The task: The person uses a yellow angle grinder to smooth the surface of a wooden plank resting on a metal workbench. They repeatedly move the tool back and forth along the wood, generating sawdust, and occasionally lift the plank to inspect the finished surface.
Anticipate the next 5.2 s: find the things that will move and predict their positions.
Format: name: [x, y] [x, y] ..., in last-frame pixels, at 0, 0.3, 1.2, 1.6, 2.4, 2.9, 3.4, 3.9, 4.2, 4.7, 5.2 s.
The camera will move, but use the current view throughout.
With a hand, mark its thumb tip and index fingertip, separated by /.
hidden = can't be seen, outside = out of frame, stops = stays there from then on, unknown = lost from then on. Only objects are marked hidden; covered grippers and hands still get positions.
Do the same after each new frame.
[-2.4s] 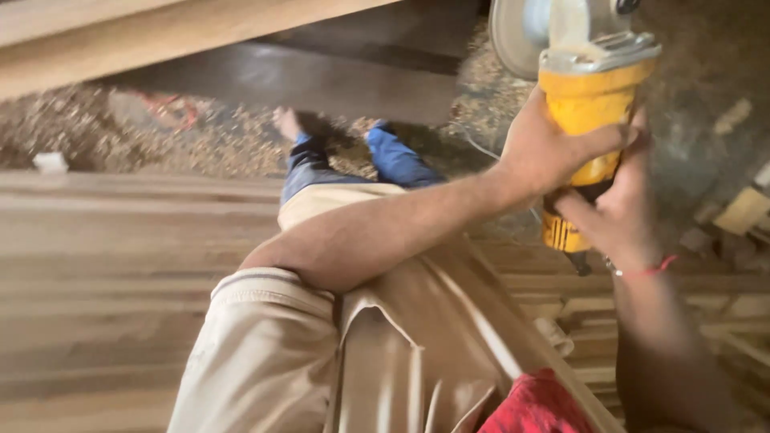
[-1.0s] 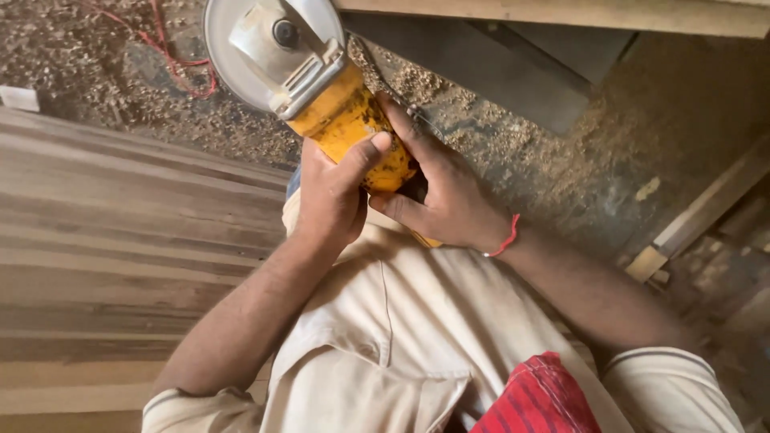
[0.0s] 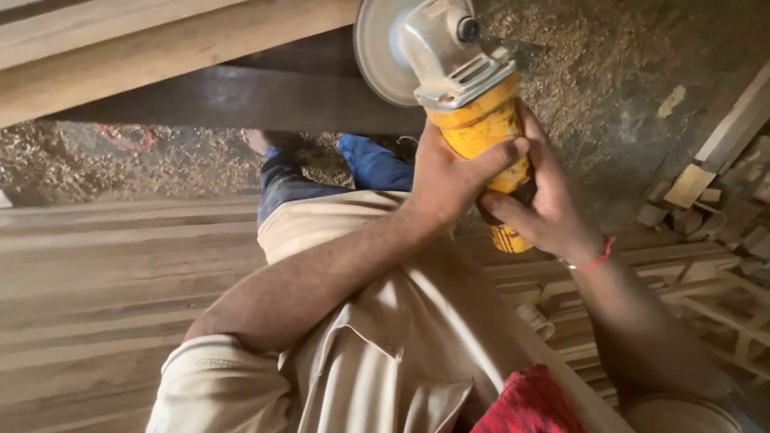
yellow angle grinder: [474, 115] [576, 107] [510, 137] [259, 191] [152, 225] [264, 164] [546, 112] [678, 95] [611, 116] [372, 187] outside
left hand: [515, 147]/[500, 112] [613, 141]/[601, 114] [547, 166]/[526, 127] [299, 221]/[287, 172] [200, 255]/[183, 201] [325, 202]/[310, 158] [592, 144]/[578, 109] [716, 128]/[682, 93] [647, 148]/[623, 112] [424, 222]/[400, 167] outside
right hand: [486, 196]/[512, 101] [572, 180]/[609, 101] [512, 210]/[538, 135] [316, 265]/[294, 166] [232, 299]/[188, 197] [327, 258]/[317, 143] [549, 197]/[580, 101] [657, 167]/[705, 88] [595, 194]/[642, 112] [416, 270]/[420, 162] [124, 377]/outside

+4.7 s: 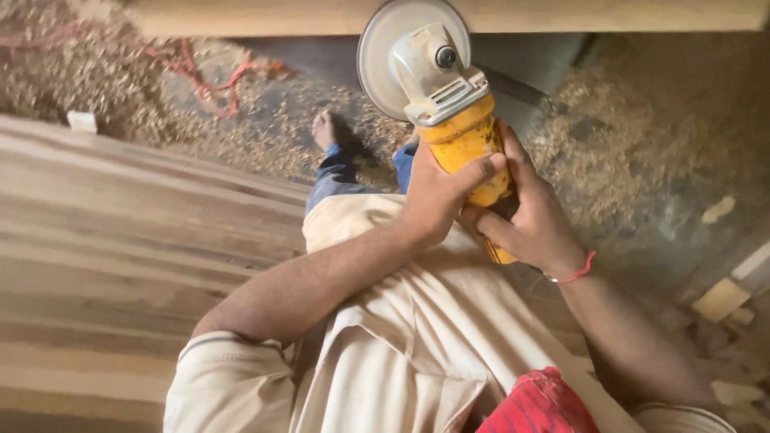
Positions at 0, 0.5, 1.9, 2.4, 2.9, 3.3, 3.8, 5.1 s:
yellow angle grinder: [458, 130] [100, 143] outside outside outside outside outside outside
notched wooden plank: [481, 14] [481, 14] outside outside outside outside outside outside
left hand: [496, 161]/[482, 122] [136, 180]/[159, 137] outside outside outside outside outside outside
right hand: [472, 211]/[504, 116] [211, 232]/[163, 120] [386, 90]/[406, 63] outside unknown

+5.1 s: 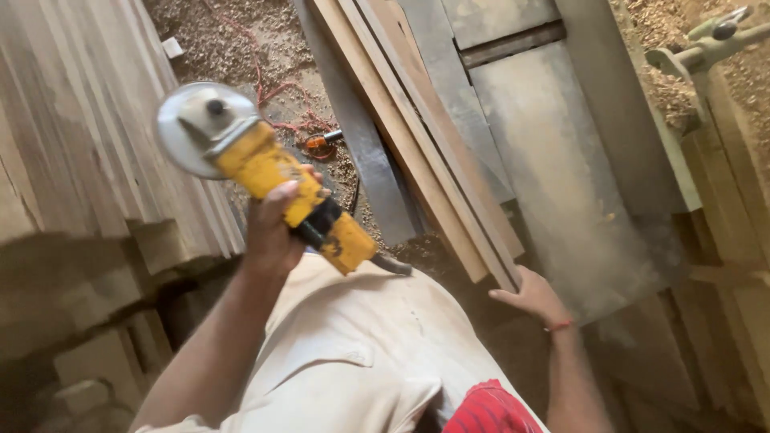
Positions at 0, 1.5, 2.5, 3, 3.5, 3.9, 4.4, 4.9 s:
yellow angle grinder: [267, 168] [420, 232] [541, 268] [557, 295] [591, 354] [587, 354] [561, 286] [521, 205]
notched wooden plank: [409, 126] [550, 248] stops
left hand: [293, 186]/[296, 163] [436, 259]/[431, 229] [553, 287]/[543, 267] [564, 314]/[552, 293] [602, 376]/[587, 352] [594, 376]/[577, 353] [569, 308]/[562, 288] [529, 227]/[522, 210]
right hand: [492, 294]/[504, 272] [414, 279]/[447, 231] [540, 298]/[561, 272] [555, 324]/[574, 301] [585, 379]/[606, 362] [580, 377]/[604, 359] [555, 314]/[584, 289] [510, 242]/[555, 205]

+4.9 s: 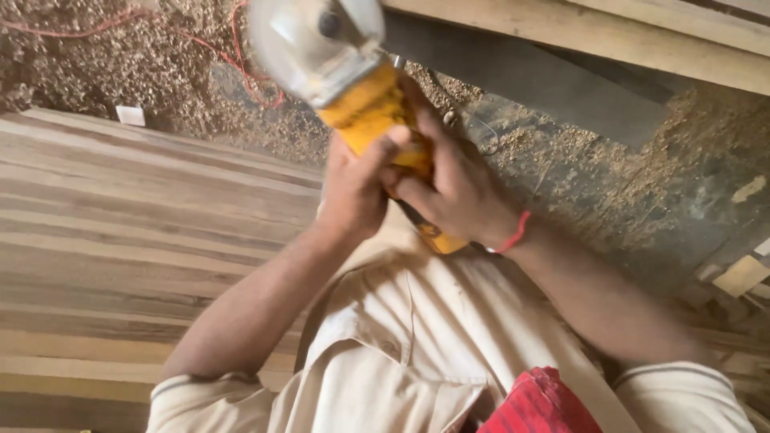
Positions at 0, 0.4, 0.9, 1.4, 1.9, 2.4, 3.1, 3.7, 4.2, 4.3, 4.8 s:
yellow angle grinder: [363, 106] [402, 150] [397, 132] [499, 136] [589, 161] [663, 192] [702, 205] [524, 155] [287, 99] [307, 103] [488, 123]
left hand: [395, 135]/[392, 97] [431, 178]/[418, 130] [435, 163]/[430, 125] [530, 169]/[522, 131] [615, 193]/[600, 158] [688, 223]/[660, 185] [727, 236]/[691, 196] [552, 186]/[546, 152] [328, 134]/[331, 100] [348, 141]/[347, 106] [523, 159]/[519, 127]
right hand: [394, 167]/[401, 73] [397, 230]/[426, 122] [408, 213]/[442, 111] [484, 211]/[547, 117] [554, 225]/[639, 149] [616, 244]/[706, 191] [650, 247]/[726, 213] [507, 224]/[572, 137] [341, 196]/[343, 77] [354, 194]/[357, 79] [493, 207]/[546, 109]

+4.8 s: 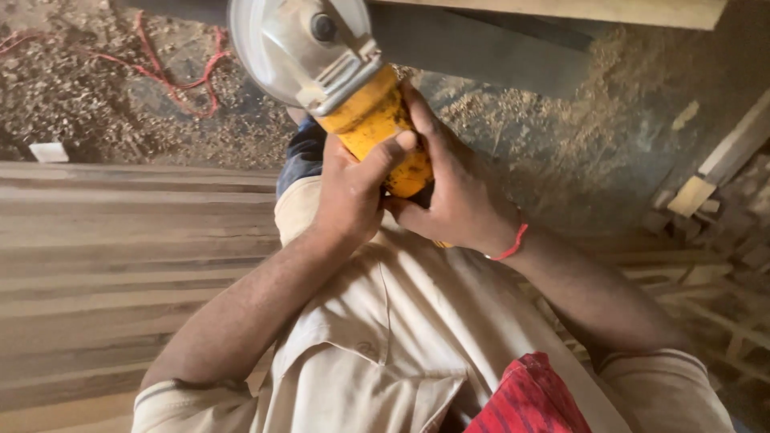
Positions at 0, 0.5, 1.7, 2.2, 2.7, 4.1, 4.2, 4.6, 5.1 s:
yellow angle grinder: [360, 108] [572, 136] [531, 135] [273, 130] [291, 174] [448, 130] [465, 134] [516, 148] [615, 172]
left hand: [404, 143]/[399, 107] [602, 174]/[591, 141] [561, 171]/[547, 130] [316, 158]/[310, 114] [334, 203]/[328, 150] [482, 162]/[471, 121] [495, 165]/[482, 124] [542, 183]/[528, 147] [635, 207]/[611, 173]
right hand: [392, 198]/[413, 84] [547, 213]/[621, 126] [508, 208]/[570, 119] [315, 217]/[303, 99] [316, 250]/[316, 140] [455, 203]/[493, 113] [467, 204]/[505, 116] [509, 215]/[552, 141] [600, 228]/[648, 178]

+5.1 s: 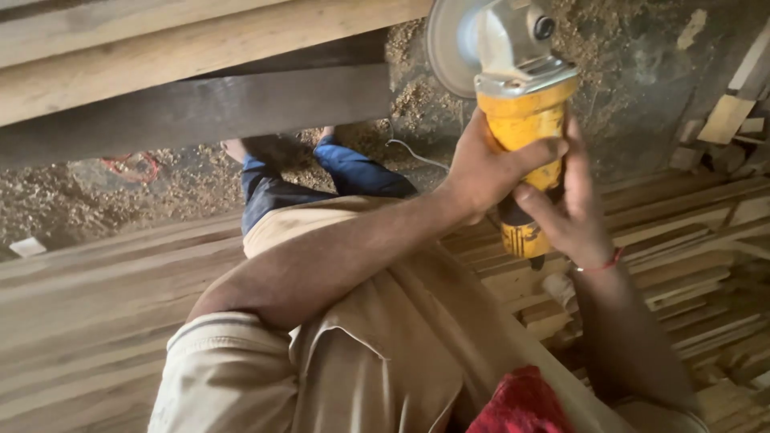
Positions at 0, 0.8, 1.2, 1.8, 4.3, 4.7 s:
yellow angle grinder: [523, 111] [419, 133] [136, 243] outside [615, 222] [626, 217]
notched wooden plank: [192, 42] [192, 42] [192, 42] [192, 42] hidden outside
left hand: [556, 150]/[529, 109] [454, 165]/[434, 118] [172, 270]/[160, 214] outside unknown
right hand: [520, 188]/[564, 107] [424, 208]/[444, 125] [204, 305]/[146, 215] outside [567, 268]/[602, 223] [574, 264]/[622, 223]

